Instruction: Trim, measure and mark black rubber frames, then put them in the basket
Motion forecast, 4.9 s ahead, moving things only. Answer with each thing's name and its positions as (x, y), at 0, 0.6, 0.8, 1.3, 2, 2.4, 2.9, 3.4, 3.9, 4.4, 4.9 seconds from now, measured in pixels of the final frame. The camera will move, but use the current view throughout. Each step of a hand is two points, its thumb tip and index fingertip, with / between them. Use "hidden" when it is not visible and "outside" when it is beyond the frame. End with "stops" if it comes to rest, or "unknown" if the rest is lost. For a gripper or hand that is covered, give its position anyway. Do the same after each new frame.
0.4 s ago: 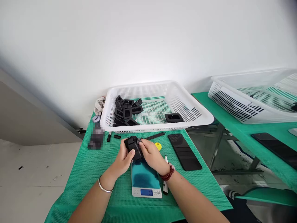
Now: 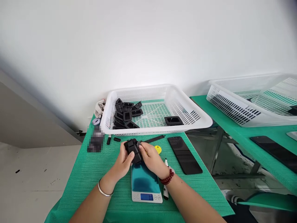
black caliper: (144, 143) (143, 143) (143, 143) (143, 143) (143, 144) (144, 141) (145, 143) (142, 143) (142, 143) (144, 144) (148, 139)
left hand: (133, 150)/(132, 145) (131, 149)/(132, 143) (130, 148)/(132, 142) (131, 150)/(132, 142) (131, 150)/(131, 141) (130, 148)/(129, 135) (132, 152)/(136, 140) (130, 151)/(134, 139) (132, 151)/(136, 140) (134, 153)/(138, 142) (127, 146)/(132, 138)
right hand: (139, 145)/(142, 153) (138, 147)/(140, 153) (138, 146)/(140, 153) (139, 145)/(142, 153) (139, 145)/(142, 152) (143, 142)/(137, 143) (141, 146)/(140, 149) (140, 146)/(136, 144) (141, 147)/(137, 145) (141, 146)/(141, 148) (146, 140)/(146, 137)

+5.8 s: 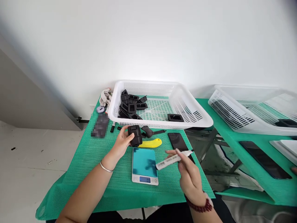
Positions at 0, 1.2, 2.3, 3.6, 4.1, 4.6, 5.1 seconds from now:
white marker pen: (174, 159) (154, 149) (154, 150) (154, 151) (155, 150) (154, 151) (158, 149)
right hand: (176, 161)/(172, 150) (145, 141)/(147, 136) (144, 142)/(147, 140) (144, 142)/(147, 141) (146, 140)/(149, 140) (146, 142)/(148, 141) (149, 139)/(153, 137)

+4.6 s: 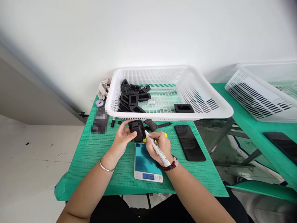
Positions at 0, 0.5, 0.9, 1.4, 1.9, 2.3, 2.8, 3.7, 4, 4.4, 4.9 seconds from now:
black rubber frame: (137, 131) (136, 129) (135, 128) (134, 127) (135, 128) (136, 128) (133, 126) (138, 132) stops
white marker pen: (157, 149) (161, 146) (158, 145) (165, 152) (163, 152) (164, 149) (163, 145) (166, 145) (164, 151) (160, 150) (158, 150)
left hand: (138, 132)/(133, 123) (134, 130)/(129, 124) (132, 130)/(129, 124) (133, 131)/(130, 122) (135, 132)/(130, 123) (135, 133)/(130, 123) (132, 131)/(128, 121) (142, 141)/(137, 129) (140, 138)/(134, 128) stops
right hand: (148, 138)/(150, 137) (152, 134)/(156, 132) (149, 135)/(152, 130) (154, 139)/(157, 137) (152, 140)/(154, 138) (154, 136)/(156, 136) (153, 136)/(155, 131) (156, 135)/(153, 129) (152, 138)/(155, 137) (148, 140)/(151, 138) (147, 139)/(150, 139)

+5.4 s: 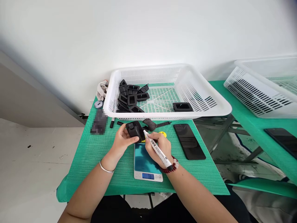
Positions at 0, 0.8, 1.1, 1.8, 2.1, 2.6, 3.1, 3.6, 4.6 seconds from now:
black rubber frame: (135, 131) (134, 130) (129, 127) (130, 128) (127, 126) (131, 128) (159, 149) (220, 103) (176, 102)
white marker pen: (158, 149) (158, 146) (160, 148) (156, 149) (159, 148) (167, 151) (172, 153) stops
left hand: (139, 138)/(133, 129) (134, 134)/(131, 127) (127, 128)/(128, 124) (129, 131)/(129, 124) (125, 129)/(126, 124) (128, 130)/(126, 120) (157, 157)/(157, 132) (217, 110)/(253, 74) (172, 109)/(174, 107)
right hand: (146, 138)/(149, 137) (147, 136)/(149, 131) (149, 137)/(148, 132) (145, 138)/(145, 135) (148, 136)/(148, 134) (162, 144)/(159, 138) (184, 151)/(173, 137) (268, 104)/(208, 94) (182, 104)/(176, 97)

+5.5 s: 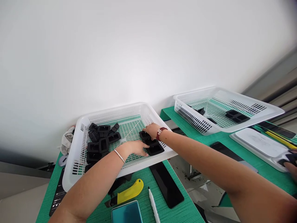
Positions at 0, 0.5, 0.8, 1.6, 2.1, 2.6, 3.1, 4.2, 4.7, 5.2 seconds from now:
black rubber frame: (115, 138) (115, 138) (116, 136) (124, 139) outside outside outside outside (107, 217) (97, 221)
yellow utility knife: (127, 193) (127, 193) (127, 193) (127, 193) (127, 193) (127, 193) (127, 193) (132, 189) (140, 193) (133, 205)
left hand: (148, 157)/(150, 147) (146, 155)/(146, 149) (117, 136)/(117, 132) (120, 154)/(121, 146) outside outside/(96, 218) outside/(95, 217) outside/(117, 217) (102, 199)/(111, 185) (98, 191)/(104, 189)
right hand: (153, 140)/(145, 131) (152, 136)/(143, 130) (128, 134)/(125, 132) (135, 147)/(131, 142) outside unknown

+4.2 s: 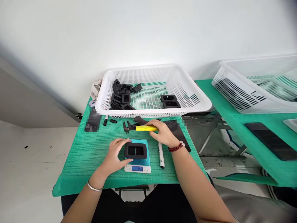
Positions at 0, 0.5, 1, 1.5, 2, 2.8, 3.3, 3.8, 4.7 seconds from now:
black rubber frame: (135, 151) (128, 126) (119, 129) (119, 132) (118, 132) (120, 131) (121, 127) (123, 125) (122, 127)
yellow utility knife: (145, 128) (154, 126) (145, 135) (145, 135) (147, 135) (147, 132) (148, 132) (149, 131) (151, 128)
left hand: (131, 158)/(130, 140) (123, 122)/(129, 120) (119, 120)/(122, 123) (121, 122)/(124, 125) (121, 122)/(124, 124) (123, 121)/(124, 123) (122, 124)/(122, 120) (121, 120)/(125, 116) (124, 122)/(128, 121)
right hand: (151, 131)/(145, 126) (150, 128)/(149, 125) (144, 137)/(145, 134) (143, 136)/(146, 134) (144, 136)/(147, 134) (144, 135)/(147, 132) (144, 133)/(146, 131) (144, 133)/(147, 131) (147, 129)/(151, 128)

